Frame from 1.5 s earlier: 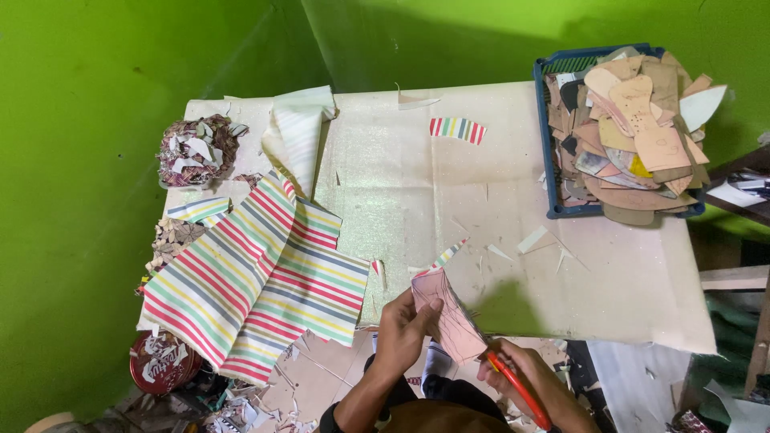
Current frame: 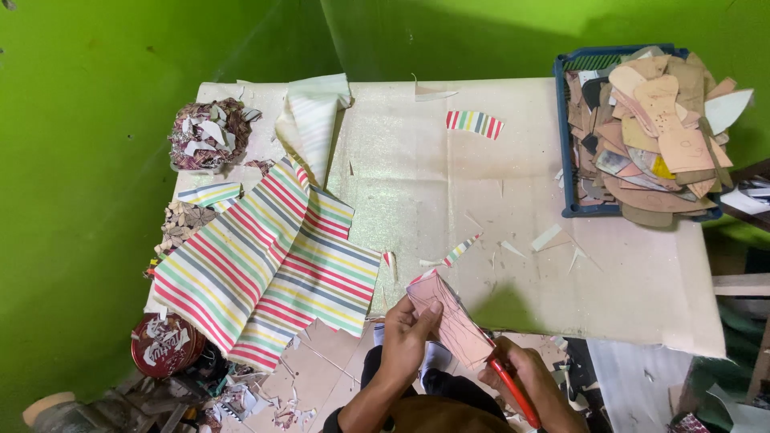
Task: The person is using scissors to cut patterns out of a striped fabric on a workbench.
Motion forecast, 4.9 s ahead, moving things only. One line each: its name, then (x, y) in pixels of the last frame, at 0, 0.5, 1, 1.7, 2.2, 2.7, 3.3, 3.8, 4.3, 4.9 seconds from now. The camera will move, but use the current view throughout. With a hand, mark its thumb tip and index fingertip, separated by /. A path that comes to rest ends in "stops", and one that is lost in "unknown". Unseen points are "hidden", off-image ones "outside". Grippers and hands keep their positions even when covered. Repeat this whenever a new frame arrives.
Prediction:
red and yellow handled scissors: (499, 367) (501, 370) (498, 371) (497, 366) (494, 334) (486, 284) (450, 253) (345, 205) stops
pink pattern template with striped fabric piece: (451, 319) (454, 328) (455, 329) (457, 334) (455, 324) (424, 301) (404, 280) (389, 282) (381, 251) (384, 238)
left hand: (437, 305)/(443, 295) (441, 313)/(437, 290) (442, 313)/(439, 290) (448, 316)/(448, 296) (442, 310)/(441, 290) (412, 290)/(411, 273) (393, 265)/(398, 258) (383, 265)/(394, 259) (344, 272)/(354, 236) (349, 239)/(368, 242)
right hand: (483, 375)/(488, 357) (478, 379)/(491, 365) (477, 380)/(486, 358) (484, 371)/(485, 352) (484, 360)/(484, 336) (488, 300)/(502, 283) (469, 281)/(478, 259) (404, 262)/(410, 235) (410, 233)/(420, 222) (410, 230)/(421, 219)

